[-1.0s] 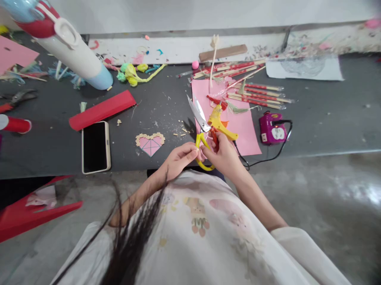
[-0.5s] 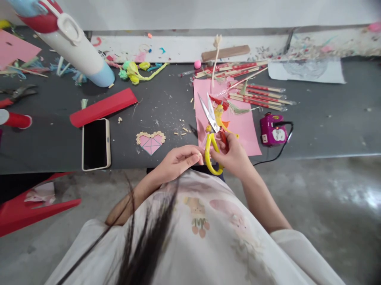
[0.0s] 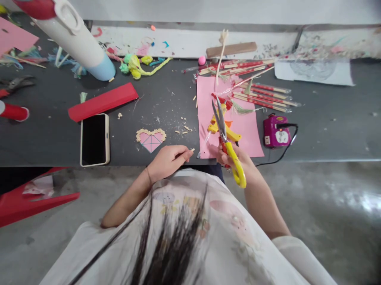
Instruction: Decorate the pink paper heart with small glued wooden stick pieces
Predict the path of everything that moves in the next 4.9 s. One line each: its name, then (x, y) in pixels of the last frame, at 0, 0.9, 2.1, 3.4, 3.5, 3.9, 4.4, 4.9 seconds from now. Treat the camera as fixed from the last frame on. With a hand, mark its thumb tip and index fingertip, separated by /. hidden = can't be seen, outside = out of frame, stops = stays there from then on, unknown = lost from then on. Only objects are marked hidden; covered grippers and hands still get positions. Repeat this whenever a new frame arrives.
scissors with yellow and red handles: (226, 139) hidden (223, 141) (217, 144) (215, 145) (207, 147) (202, 150) (201, 150)
short wooden stick piece: (192, 150) (196, 142) (200, 144) (189, 137) (187, 134) (186, 129) (184, 127) (185, 131)
left hand: (193, 152)/(186, 163) (196, 145)/(191, 145) (197, 148)/(193, 148) (189, 141)/(183, 150) (186, 137)/(182, 148) (184, 132)/(186, 139) (185, 128)/(185, 138) (187, 132)/(181, 148)

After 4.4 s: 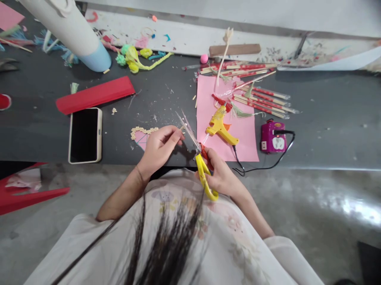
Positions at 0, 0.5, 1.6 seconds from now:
left hand: (183, 130)/(183, 140) (185, 134)/(177, 149) (184, 136)/(175, 150)

